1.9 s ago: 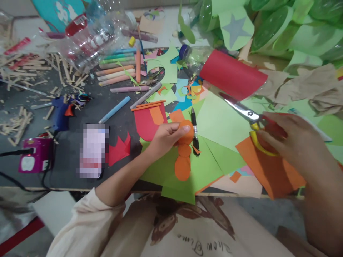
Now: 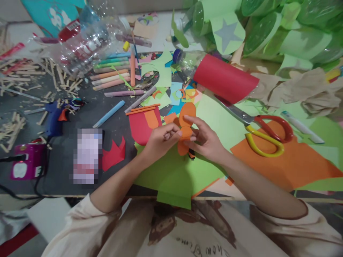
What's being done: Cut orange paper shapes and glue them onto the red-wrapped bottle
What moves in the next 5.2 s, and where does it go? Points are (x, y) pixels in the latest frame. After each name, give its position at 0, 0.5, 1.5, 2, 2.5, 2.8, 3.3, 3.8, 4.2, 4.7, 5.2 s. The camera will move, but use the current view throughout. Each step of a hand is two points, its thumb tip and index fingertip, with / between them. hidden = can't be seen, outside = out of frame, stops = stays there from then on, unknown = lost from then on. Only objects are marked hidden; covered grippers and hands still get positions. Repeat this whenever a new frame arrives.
orange three-lobed paper cutout: (186, 130) (190, 126) (192, 118) (191, 118) (189, 119) (189, 119) (193, 116) (192, 116) (192, 117) (191, 118) (189, 120)
blue hot glue gun: (56, 116) (56, 116) (119, 108) (150, 104) (151, 109) (155, 109) (151, 108) (156, 111) (156, 111) (154, 109) (157, 111)
left hand: (183, 133)/(175, 140) (179, 127)/(170, 138) unknown
right hand: (183, 141)/(178, 118) (185, 139)/(187, 105) (187, 132)/(188, 97) (187, 133)/(185, 99) (185, 135)/(186, 99) (186, 135)/(185, 99) (188, 132)/(189, 96) (188, 131)/(190, 96) (189, 131)/(191, 96) (186, 134)/(187, 97) (184, 137)/(183, 100)

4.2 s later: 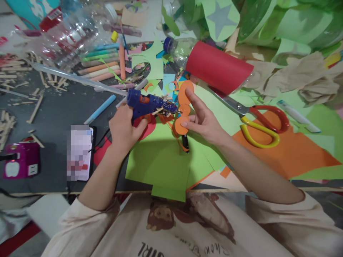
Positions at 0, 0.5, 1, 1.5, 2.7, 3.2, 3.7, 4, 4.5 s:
orange three-lobed paper cutout: (184, 109) (183, 111) (180, 113) (181, 112) (188, 107) (185, 107) (185, 108) (183, 110) (178, 115)
blue hot glue gun: (146, 104) (144, 103) (146, 105) (149, 108) (136, 100) (47, 102) (51, 105) (49, 116) (49, 116)
left hand: (144, 119)/(136, 103) (140, 118)/(134, 104) (141, 119)/(136, 106) (144, 120)/(139, 110) (138, 115)/(129, 103) (67, 117)/(46, 114) (76, 107)/(59, 90) (181, 118)/(174, 96) (180, 125)/(179, 106)
right hand: (180, 124)/(182, 88) (178, 127)/(178, 89) (176, 131)/(175, 92) (177, 130)/(175, 91) (183, 122)/(185, 83) (183, 121)/(180, 86) (180, 122)/(179, 87) (179, 124)/(178, 88) (178, 129)/(173, 98)

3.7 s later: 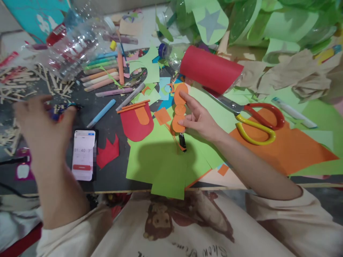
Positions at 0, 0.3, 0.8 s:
orange three-lobed paper cutout: (180, 109) (179, 110) (174, 116)
blue hot glue gun: (58, 111) (57, 120) (57, 120)
left hand: (80, 112)/(65, 97) (177, 119)/(170, 98) (177, 125)/(175, 108)
right hand: (176, 122)/(174, 89) (175, 124)/(174, 90) (174, 129)/(169, 100)

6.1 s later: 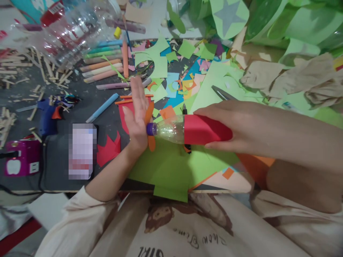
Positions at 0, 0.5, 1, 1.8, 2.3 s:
orange three-lobed paper cutout: (150, 128) (147, 125) (163, 95) (161, 97) (177, 110)
red-wrapped plastic bottle: (196, 130) (189, 128) (207, 125) (170, 150) (173, 165)
black pen: (188, 147) (188, 147) (188, 147) (186, 131) (206, 94)
left hand: (123, 107)/(143, 74) (120, 104)/(135, 69) (139, 115)/(168, 90) (160, 104)/(157, 96) (175, 118)/(175, 112)
right hand: (200, 143)/(198, 131) (194, 139)/(188, 129) (202, 138)/(194, 115) (182, 123)/(181, 120) (210, 86)/(198, 88)

